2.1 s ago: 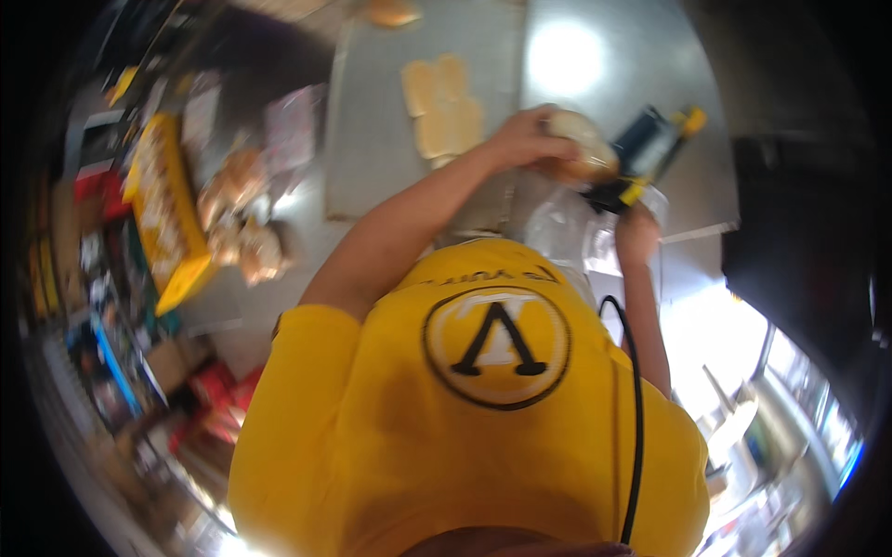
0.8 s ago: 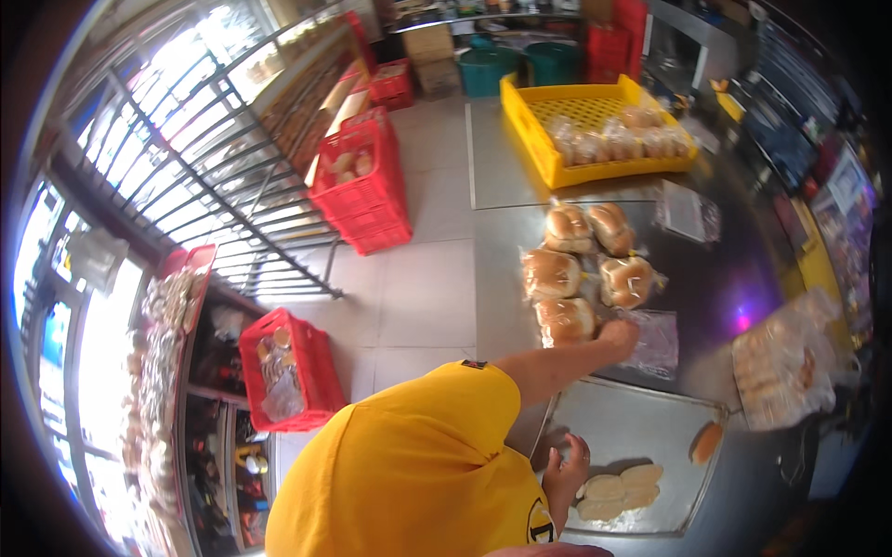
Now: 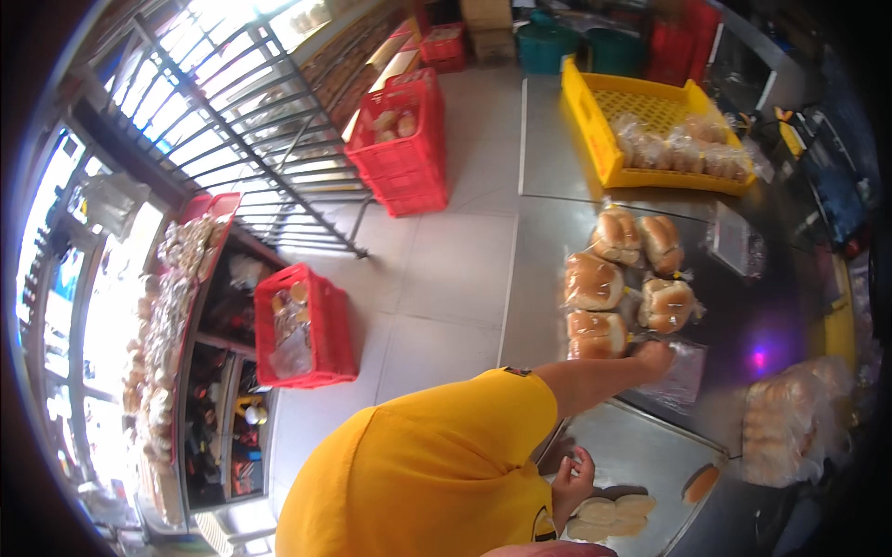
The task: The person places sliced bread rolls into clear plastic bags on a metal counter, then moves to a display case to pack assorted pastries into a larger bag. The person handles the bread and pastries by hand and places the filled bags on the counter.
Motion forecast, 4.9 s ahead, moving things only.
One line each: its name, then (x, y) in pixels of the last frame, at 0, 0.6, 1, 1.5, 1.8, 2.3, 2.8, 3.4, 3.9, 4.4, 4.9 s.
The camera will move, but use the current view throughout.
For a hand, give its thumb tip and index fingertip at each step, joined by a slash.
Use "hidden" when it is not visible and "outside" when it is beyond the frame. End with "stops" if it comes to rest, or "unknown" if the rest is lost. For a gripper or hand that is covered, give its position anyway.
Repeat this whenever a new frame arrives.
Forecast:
small clear plastic bag: (675, 370) (673, 370) (667, 416) (614, 463) (613, 444) (623, 466) (612, 488) (576, 508) (546, 532) (669, 550) (645, 518)
pair of joined bread rolls: (592, 519) (592, 519) (592, 519) (592, 519) (592, 519) (592, 519) (592, 519) (592, 519) (592, 519) (609, 504) (615, 473)
left hand: (660, 369)/(660, 364) (652, 366)/(650, 362) (635, 470)/(639, 461) (561, 491)/(567, 488) (555, 495)/(564, 492) (599, 472)/(646, 448) (606, 482)/(610, 471) (626, 505)/(608, 501) (563, 539)/(571, 542) (553, 532)/(603, 535) (594, 488)/(624, 487)
right hand: (566, 461)/(579, 449) (570, 464)/(585, 455) (677, 484)/(667, 442) (639, 470)/(651, 460) (608, 469)/(612, 464) (602, 500)/(611, 486) (616, 489)/(612, 490) (607, 519)/(601, 513) (547, 525)/(538, 518) (643, 547)/outside (628, 512)/(629, 514)

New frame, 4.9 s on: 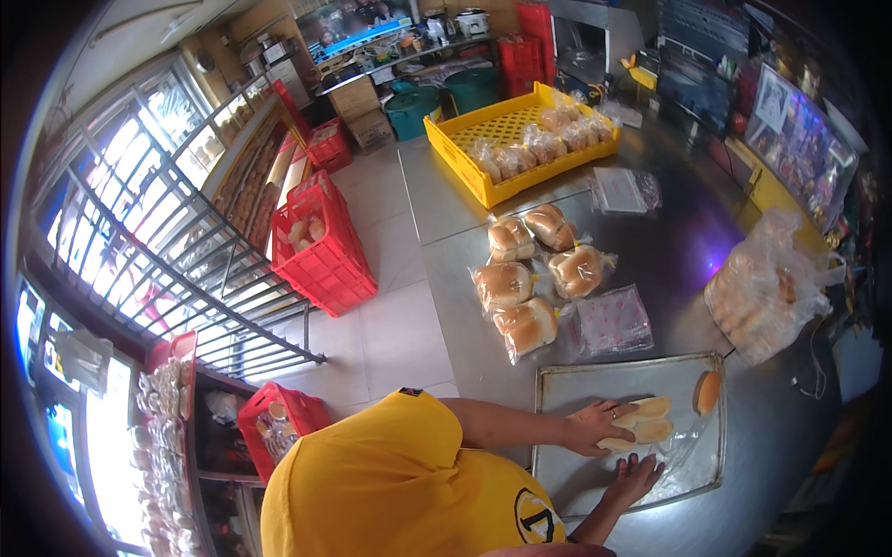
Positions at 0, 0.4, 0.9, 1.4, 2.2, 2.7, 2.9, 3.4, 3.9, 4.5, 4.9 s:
small clear plastic bag: (676, 454) (679, 436) (676, 432) (682, 418) (685, 422) (700, 409) (663, 390) (678, 475) (693, 507) (674, 452) (662, 431)
pair of joined bread rolls: (617, 430) (621, 458) (612, 449) (617, 447) (601, 420) (585, 386) (583, 380) (589, 382) (600, 386) (583, 378) (583, 378)
pair of joined bread rolls: (651, 419) (655, 443) (645, 443) (656, 441) (653, 440) (668, 430) (628, 426) (630, 433) (630, 433) (625, 395) (634, 442)
left hand: (604, 452)/(632, 437) (604, 474)/(635, 452) (595, 463)/(626, 451) (597, 457)/(624, 436) (597, 420)/(614, 408) (590, 351)/(597, 383) (588, 349)/(583, 366) (572, 376)/(581, 354) (592, 387)/(616, 357) (622, 416)/(636, 394) (624, 444)/(637, 420)
right hand: (654, 457)/(661, 460) (671, 455)/(661, 434) (650, 443)/(655, 430) (670, 438)/(667, 427) (679, 446)/(670, 433) (653, 422)/(697, 425) (615, 428)/(665, 420) (693, 487)/(706, 487) (692, 536)/(709, 513) (661, 480)/(678, 467) (640, 472)/(673, 439)

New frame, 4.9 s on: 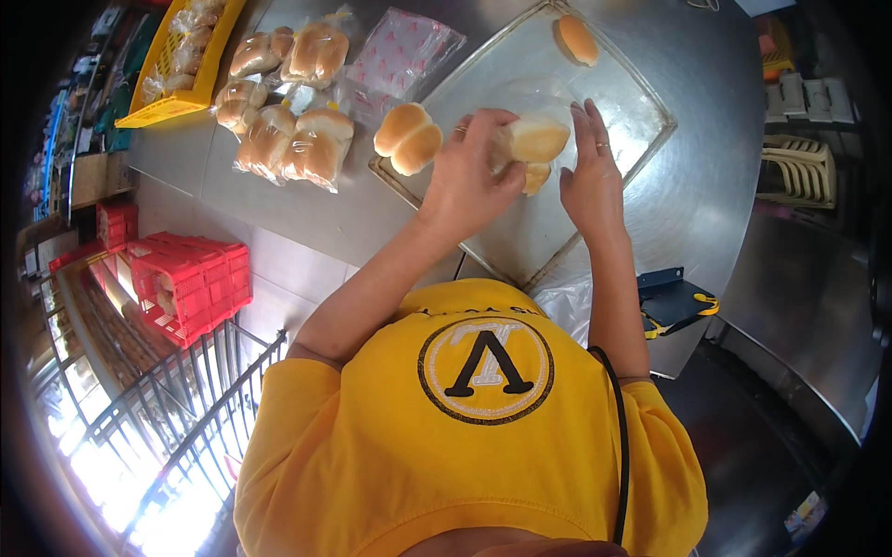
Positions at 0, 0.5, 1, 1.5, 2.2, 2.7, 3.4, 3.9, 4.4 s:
small clear plastic bag: (555, 111) (530, 127) (515, 136) (527, 118) (524, 122) (505, 144) (505, 155) (525, 185) (518, 187)
pair of joined bread rolls: (408, 138) (408, 138) (408, 138) (413, 138) (509, 143) (500, 149) (506, 166) (509, 186) (511, 203)
pair of joined bread rolls: (531, 149) (508, 144) (523, 137) (519, 129) (528, 107) (525, 133) (525, 156) (525, 166) (526, 175)
left hand: (521, 161)/(508, 125) (507, 150)/(484, 138) (490, 143)/(473, 141) (419, 163)/(398, 118) (510, 164)/(507, 121) (507, 170)/(493, 123) (520, 191)/(524, 150) (520, 214)/(521, 197) (519, 222)/(529, 198)
right hand: (575, 170)/(577, 111) (542, 175)/(535, 116) (491, 189)/(476, 133) (521, 170)/(501, 129) (523, 171)/(510, 108) (538, 115)/(539, 100) (538, 156)/(538, 131) (549, 171)/(543, 159) (561, 159)/(523, 158)

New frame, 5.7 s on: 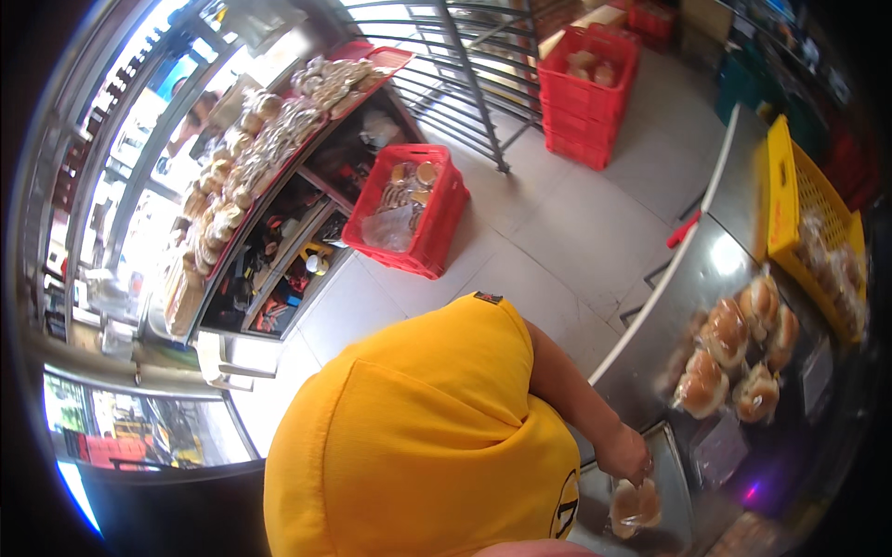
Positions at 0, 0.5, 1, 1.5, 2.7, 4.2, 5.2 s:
left hand: (618, 478)/(631, 486) (542, 382)/(563, 374) (512, 343)/(533, 335) (356, 375)/(359, 372) (234, 218)/(232, 210) (240, 200)/(235, 190) (236, 199)/(232, 190)
right hand: (680, 517)/(693, 521) (669, 420)/(690, 419) (653, 370)/(675, 364) (545, 293)/(555, 273) (294, 189)/(292, 183) (254, 62)/(257, 59) (264, 50)/(267, 47)

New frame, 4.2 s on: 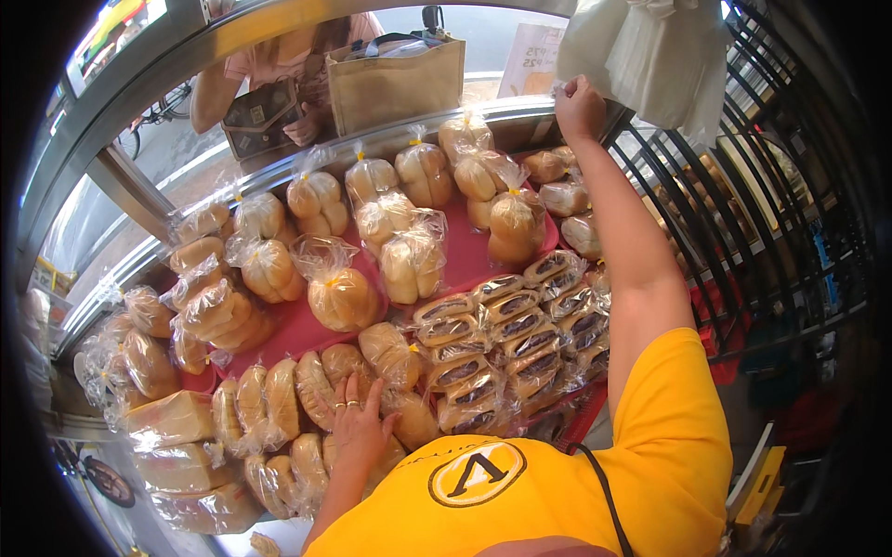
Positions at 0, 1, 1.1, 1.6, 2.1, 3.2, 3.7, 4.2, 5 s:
white plastic carrier bag: (599, 49) (589, 40) (592, 45) (599, 47) (595, 45) (525, 119) (447, 328) (426, 336) (429, 360)
left hand: (396, 416)/(381, 382) (393, 417)/(377, 384) (390, 419)/(375, 385) (369, 401)/(359, 369) (398, 397)/(397, 371) (417, 352)/(384, 304) (369, 364)/(387, 338) (257, 337)/(253, 340) (301, 282)/(287, 271)
right hand: (555, 87)/(567, 92) (577, 81)/(580, 80) (581, 84)/(584, 82) (586, 73)/(592, 75) (585, 72)/(592, 70) (438, 265)/(447, 263) (409, 362)/(392, 333) (556, 295)/(525, 276) (537, 368)/(524, 351)

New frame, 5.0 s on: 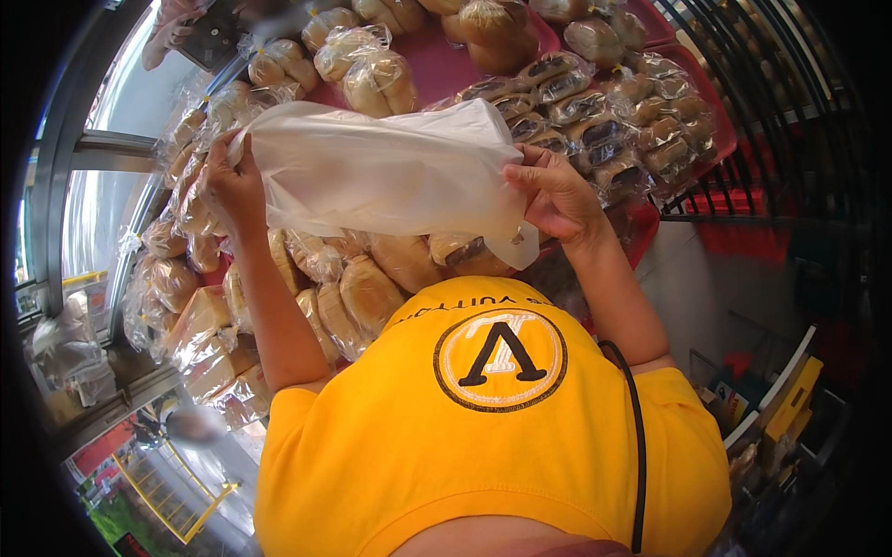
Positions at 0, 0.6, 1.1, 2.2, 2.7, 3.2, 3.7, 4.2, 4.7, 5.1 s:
white plastic carrier bag: (383, 174) (414, 196) (473, 209) (560, 224) (653, 293) (599, 341) (591, 353) (584, 369) (623, 366) (622, 353)
crumpled translucent plastic sheet: hidden hidden hidden hidden hidden (596, 275) (596, 275) (575, 275) (539, 292) (544, 295)
left hand: (251, 136)/(238, 133) (525, 238)/(491, 214) (542, 234)/(530, 236) (623, 263)/(610, 259) (646, 261)/(636, 261) (576, 282)/(583, 273) (552, 312)/(553, 311) (564, 281)/(579, 258) (514, 290)/(508, 284) (550, 254)/(548, 247)
right hand: (515, 170)/(499, 150) (510, 200)/(496, 180) (569, 263)/(552, 239) (627, 268)/(623, 256) (649, 334)/(671, 325) (615, 382)/(622, 368) (605, 409)/(610, 404) (591, 415)/(612, 414) (647, 403)/(664, 410) (636, 389)/(654, 391)

